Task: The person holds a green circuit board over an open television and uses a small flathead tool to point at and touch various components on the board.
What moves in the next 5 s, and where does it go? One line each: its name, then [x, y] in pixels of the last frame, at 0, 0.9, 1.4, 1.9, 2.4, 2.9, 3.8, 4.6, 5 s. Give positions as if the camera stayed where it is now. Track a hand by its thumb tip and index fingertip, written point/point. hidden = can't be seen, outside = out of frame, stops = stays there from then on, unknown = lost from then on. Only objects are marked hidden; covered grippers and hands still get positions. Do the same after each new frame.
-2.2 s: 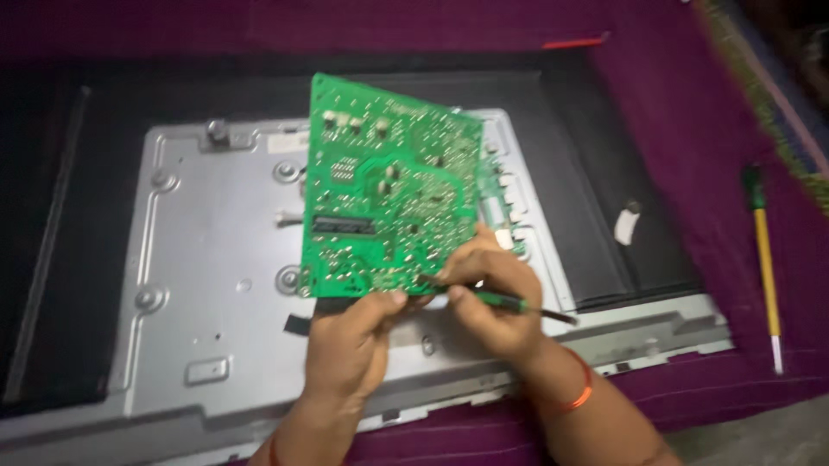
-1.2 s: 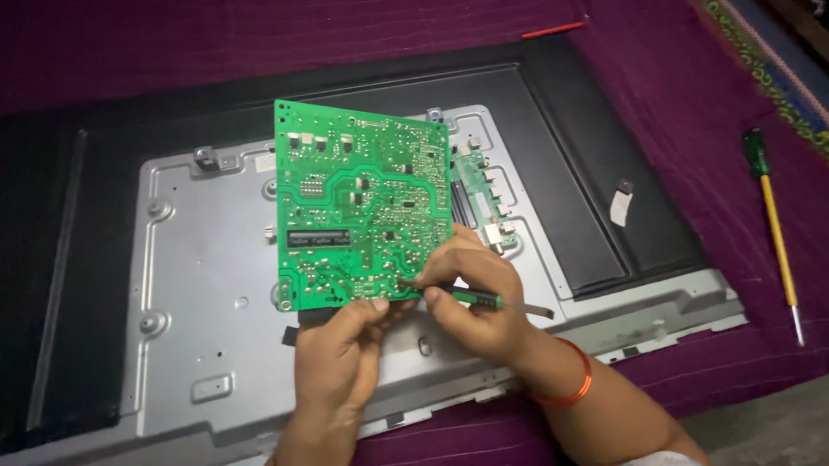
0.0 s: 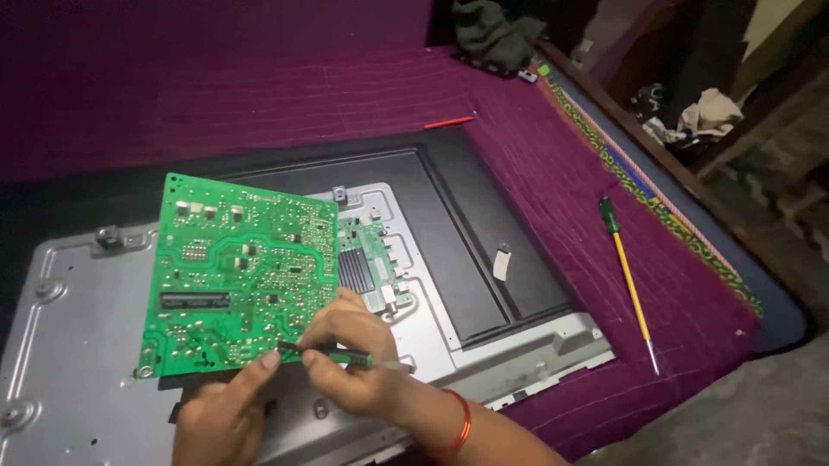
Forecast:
green circuit board: [246, 274] [233, 271] [205, 273] [220, 270] [224, 271] [231, 266] [221, 281] [232, 276] [222, 282]
small flat metal tool with green grip: [347, 357] [331, 360] [349, 357] [334, 373] [335, 370] [338, 376] [349, 374] [360, 368] [344, 363]
left hand: [260, 380]/[274, 354] [265, 365]/[265, 361] [242, 369]/[250, 346] [252, 374]/[255, 356] [258, 376]/[261, 364] [259, 382]/[257, 348] [282, 384]/[266, 336] [288, 367]/[267, 324] [274, 375]/[259, 324]
right hand: [312, 360]/[309, 346] [293, 364]/[290, 349] [306, 354]/[303, 347] [293, 375]/[285, 366] [296, 373]/[288, 364] [297, 373]/[290, 364] [310, 378]/[303, 367] [324, 369]/[319, 357] [302, 367]/[294, 350]

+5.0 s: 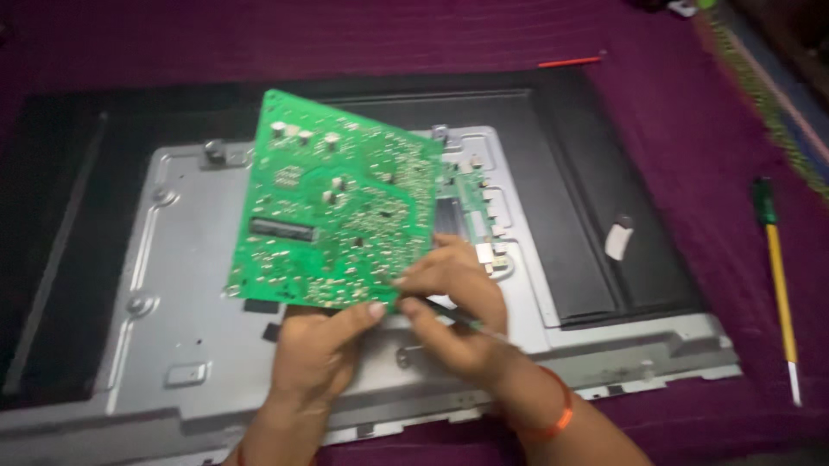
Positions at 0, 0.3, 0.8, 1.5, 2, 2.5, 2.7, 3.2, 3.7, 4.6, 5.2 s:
green circuit board: [337, 207] [345, 212] [358, 220] [345, 230] [351, 227] [342, 237] [343, 236] [341, 235] [340, 233] [342, 228] [340, 222]
small flat metal tool with green grip: [453, 315] [451, 311] [374, 353] [399, 340] [399, 343] [401, 343] [400, 342] [401, 338] [382, 344] [393, 328] [431, 306]
left hand: [376, 310]/[365, 256] [370, 322]/[372, 273] [376, 341]/[377, 306] [377, 342]/[367, 316] [379, 338]/[376, 313] [371, 340]/[364, 301] [373, 339]/[366, 303] [371, 337]/[366, 300] [370, 330]/[374, 301] [365, 328]/[369, 303] [364, 330]/[366, 294]
right hand: [409, 309]/[404, 290] [415, 303]/[406, 276] [356, 340]/[356, 312] [391, 338]/[378, 314] [386, 337]/[382, 314] [383, 331]/[385, 311] [382, 333]/[385, 311] [382, 332]/[386, 311] [360, 337]/[377, 319] [358, 335]/[378, 295] [402, 295]/[405, 276]

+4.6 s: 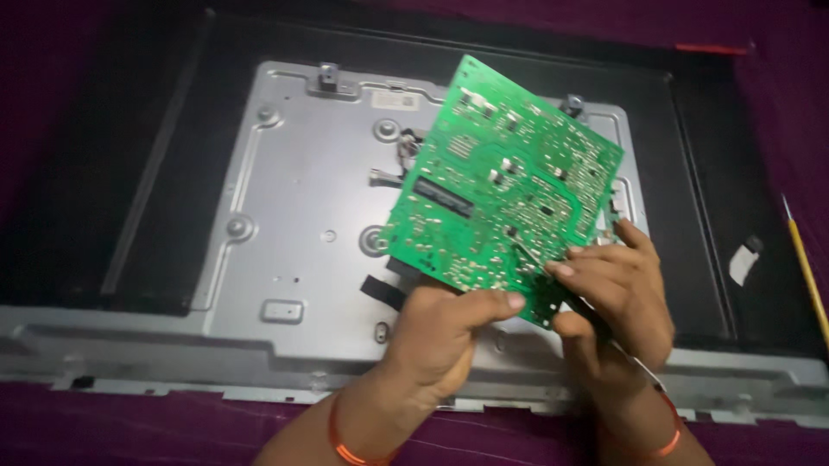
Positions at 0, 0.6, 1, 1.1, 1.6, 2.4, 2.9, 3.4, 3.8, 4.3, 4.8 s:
small flat metal tool with green grip: [587, 315] [635, 300] [632, 310] [644, 307] [644, 314] [636, 310] [628, 311] [633, 317] [636, 319] [655, 314] [637, 327]
left hand: [511, 301]/[514, 275] [515, 303]/[517, 265] [513, 302]/[514, 262] [512, 302]/[513, 261] [514, 305]/[513, 256] [509, 302]/[508, 255] [507, 301]/[507, 258] [501, 301]/[504, 261] [507, 307]/[513, 264] stops
right hand: [546, 313]/[564, 273] [598, 281]/[603, 260] [587, 286]/[596, 257] [602, 284]/[605, 256] [600, 286]/[594, 270] [587, 280]/[585, 267] [583, 283]/[581, 264] [588, 290]/[581, 271] [590, 293]/[583, 274] [609, 296]/[593, 287] [587, 292]/[584, 281]

